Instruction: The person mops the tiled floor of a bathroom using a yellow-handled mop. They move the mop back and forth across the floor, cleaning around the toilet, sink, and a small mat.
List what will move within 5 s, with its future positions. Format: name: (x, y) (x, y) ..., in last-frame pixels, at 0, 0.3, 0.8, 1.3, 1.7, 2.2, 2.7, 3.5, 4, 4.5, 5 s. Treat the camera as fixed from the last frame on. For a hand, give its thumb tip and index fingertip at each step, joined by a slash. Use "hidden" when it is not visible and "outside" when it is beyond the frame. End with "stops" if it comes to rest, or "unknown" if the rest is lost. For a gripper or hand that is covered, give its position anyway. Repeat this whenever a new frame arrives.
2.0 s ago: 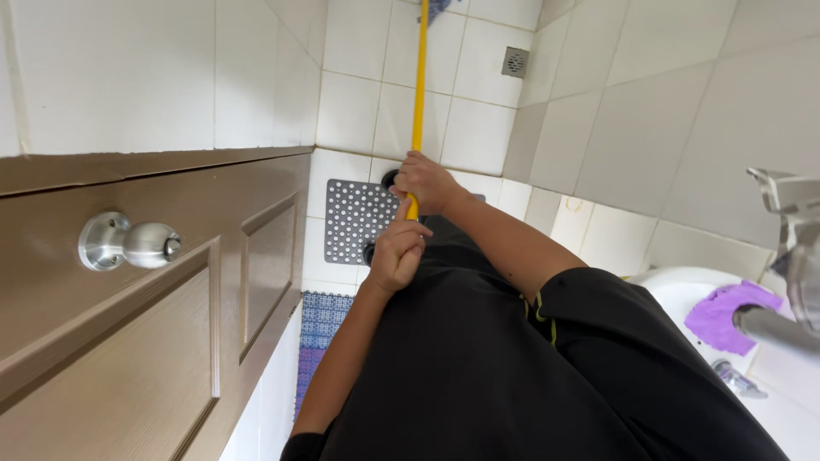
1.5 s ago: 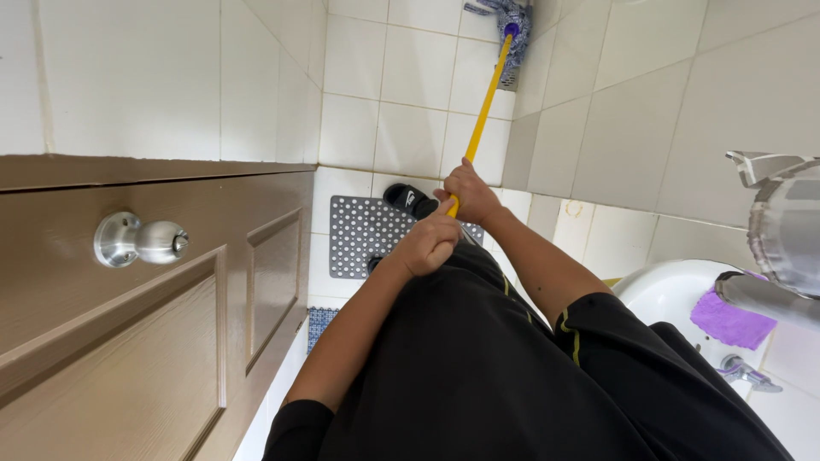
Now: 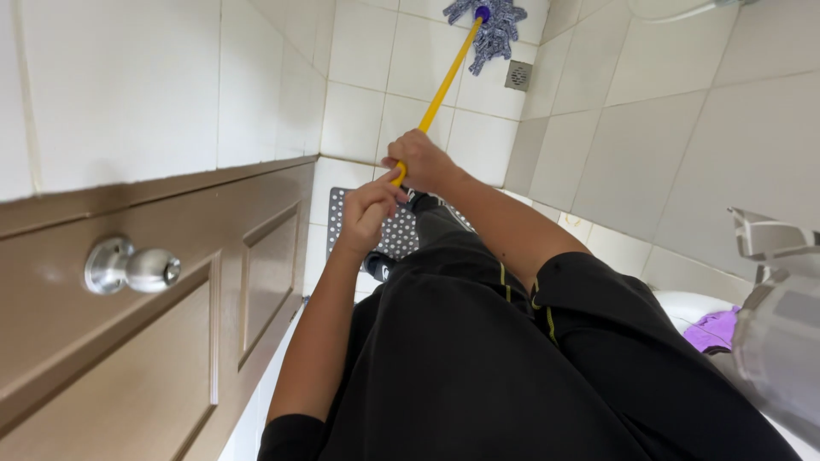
yellow-handled mop: (443, 90) (438, 73) (375, 230) (394, 218) (471, 90) (450, 108) (329, 257) (308, 194) (325, 117) (292, 258) (326, 238)
left hand: (381, 204)/(388, 214) (358, 181)/(369, 195) (289, 391)/(305, 393) (321, 367)/(329, 378) (409, 198)/(425, 199) (366, 239)/(378, 248) (274, 446)/(290, 450) (340, 331)/(346, 331) (374, 236)/(362, 251) (270, 444)/(282, 449) (306, 411)/(323, 419)
right hand: (383, 165)/(397, 165) (373, 149)/(382, 148) (331, 334)/(329, 325) (349, 320)/(353, 313) (413, 178)/(421, 175) (384, 210)/(390, 206) (294, 366)/(305, 358) (326, 296)/(333, 284) (335, 187)/(343, 180) (289, 370)/(298, 352) (318, 357)/(332, 344)

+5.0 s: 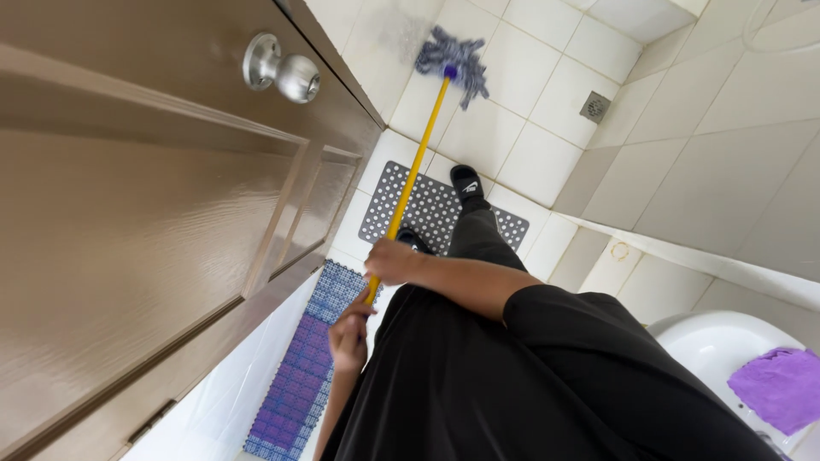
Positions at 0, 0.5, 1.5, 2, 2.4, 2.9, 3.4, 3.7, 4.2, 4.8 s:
yellow-handled mop: (418, 160) (512, 11) (577, 32) (600, 20) outside outside outside outside outside (721, 7)
left hand: (353, 316)/(364, 334) (462, 115)/(463, 144) outside outside (802, 16)/outside outside outside outside outside (701, 78)/(693, 85)
right hand: (366, 281)/(382, 274) (444, 102)/(460, 106) (595, 121)/(578, 136) (614, 89)/(602, 103) outside outside outside outside outside outside/(771, 273)

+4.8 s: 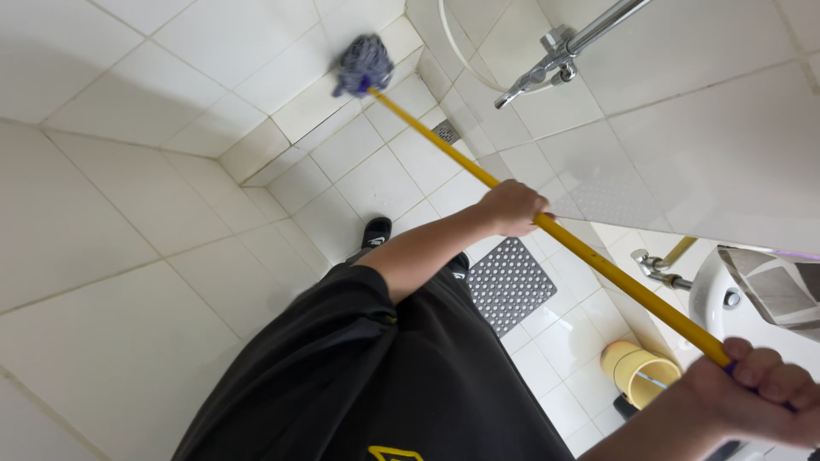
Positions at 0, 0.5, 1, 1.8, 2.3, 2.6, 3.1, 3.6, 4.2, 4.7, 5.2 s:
yellow-handled mop: (493, 186) (383, 204) (395, 209) (492, 154) (441, 192) (378, 208) (404, 206) (483, 143) (437, 190) (356, 219) (452, 172)
left hand: (539, 219)/(537, 217) (451, 211)/(434, 213) (457, 219)/(434, 225) (539, 198)/(522, 195) (498, 218)/(485, 213) (443, 215)/(424, 218) (464, 218)/(437, 221) (532, 179)/(510, 176) (496, 214)/(479, 210) (415, 211)/(399, 221) (498, 189)/(489, 191)
right hand: outside/(770, 405) (720, 246)/(672, 267) (767, 382)/(691, 382) (749, 420)/(678, 413) (798, 324)/(745, 342) (701, 254)/(665, 288) (747, 376)/(697, 387) (716, 415)/(680, 418) (783, 316)/(746, 341) (667, 304)/(644, 321) (724, 431)/(718, 418)

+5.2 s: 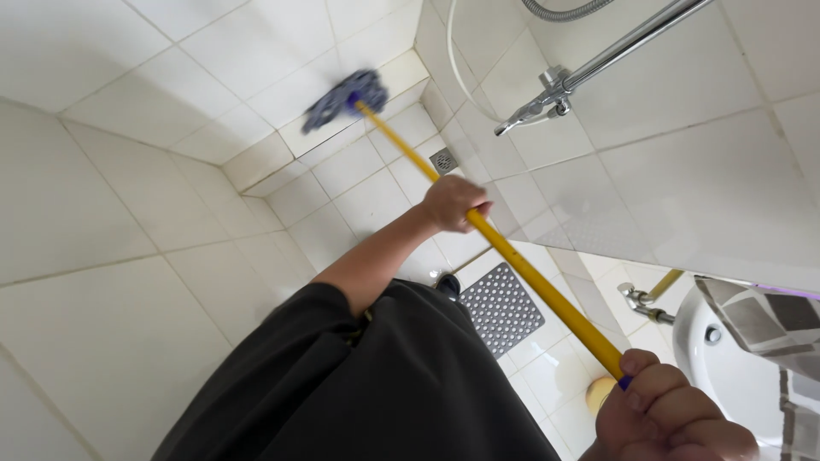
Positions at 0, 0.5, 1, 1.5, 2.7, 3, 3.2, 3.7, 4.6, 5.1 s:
yellow-handled mop: (442, 186) (485, 186) (407, 206) (402, 223) (420, 207) (367, 212) (373, 226) (479, 173) (384, 220) (441, 258)
left hand: (485, 209)/(477, 210) (519, 224)/(510, 223) (454, 228)/(452, 221) (447, 242)/(437, 241) (460, 232)/(463, 222) (416, 220)/(407, 220) (414, 224)/(398, 233) (500, 199)/(496, 199) (431, 241)/(425, 236) (489, 284)/(471, 285)
right hand: (681, 431)/(678, 423) (718, 421)/(672, 425) (730, 307)/(689, 330) (695, 361)/(659, 382) (734, 316)/(702, 346) (646, 259)/(631, 278) (652, 343)/(624, 348) (690, 440)/(665, 425) (681, 326)/(650, 351) outside

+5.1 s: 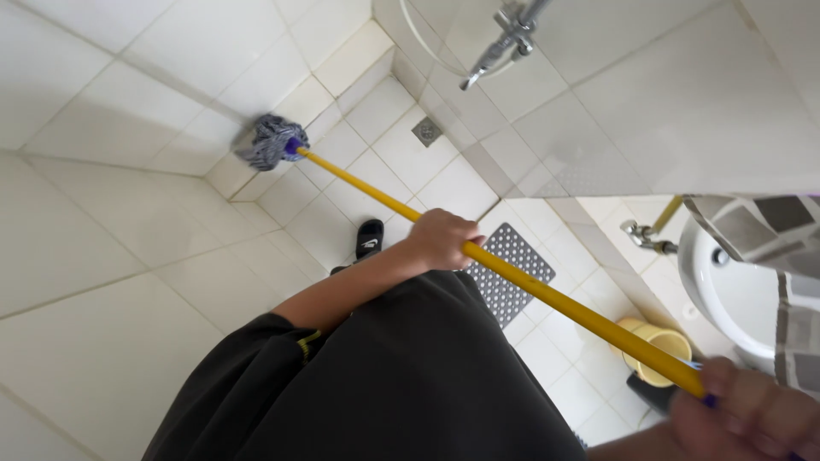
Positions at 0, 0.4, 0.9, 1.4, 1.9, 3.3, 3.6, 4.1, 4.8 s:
yellow-handled mop: (425, 222) (481, 215) (469, 158) (466, 157) (470, 167) (517, 286) (518, 286) (443, 288) (640, 322)
left hand: (480, 241)/(463, 245) (504, 251)/(499, 249) (471, 190)/(463, 175) (472, 198)/(472, 178) (501, 228)/(468, 207) (584, 303)/(561, 292) (594, 326)/(566, 311) (487, 287)/(471, 273) (756, 399)/(736, 386)
right hand: (793, 435)/(765, 445) (733, 413)/(679, 399) (537, 284)/(539, 286) (518, 284)/(521, 288) (551, 270)/(536, 275) (727, 386)/(726, 389) (736, 394)/(722, 403) (566, 346)/(570, 354) outside

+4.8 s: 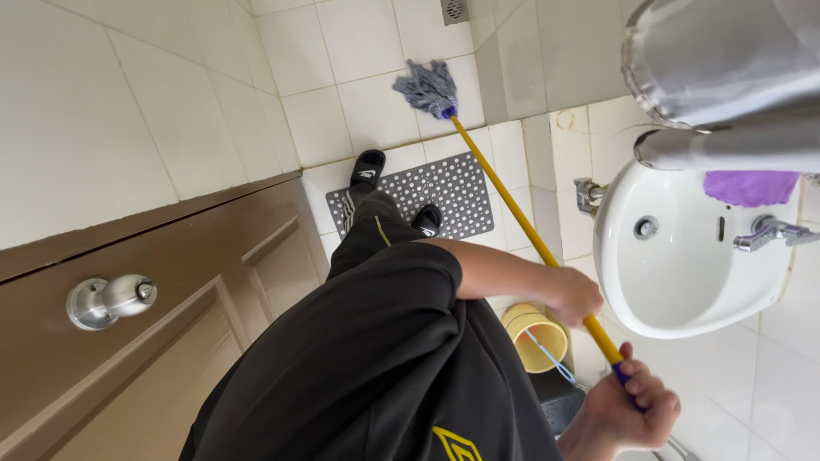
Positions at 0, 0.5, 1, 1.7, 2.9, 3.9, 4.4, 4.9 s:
yellow-handled mop: (519, 215) (464, 149) (428, 93) (518, 228) (358, 118) (488, 193) (380, 68) (283, 51)
left hand: (579, 330)/(569, 316) (507, 239)/(508, 234) (475, 182)/(463, 167) (577, 316)/(576, 314) (443, 194)/(429, 183) (537, 284)/(537, 278) (430, 162)/(425, 154) (330, 97)/(320, 99)
right hand: (670, 397)/(642, 405) (554, 279)/(542, 284) (484, 202)/(473, 209) (715, 417)/(673, 414) (468, 221)/(463, 200) (612, 344)/(622, 328) (445, 191)/(435, 179) (358, 116)/(350, 34)

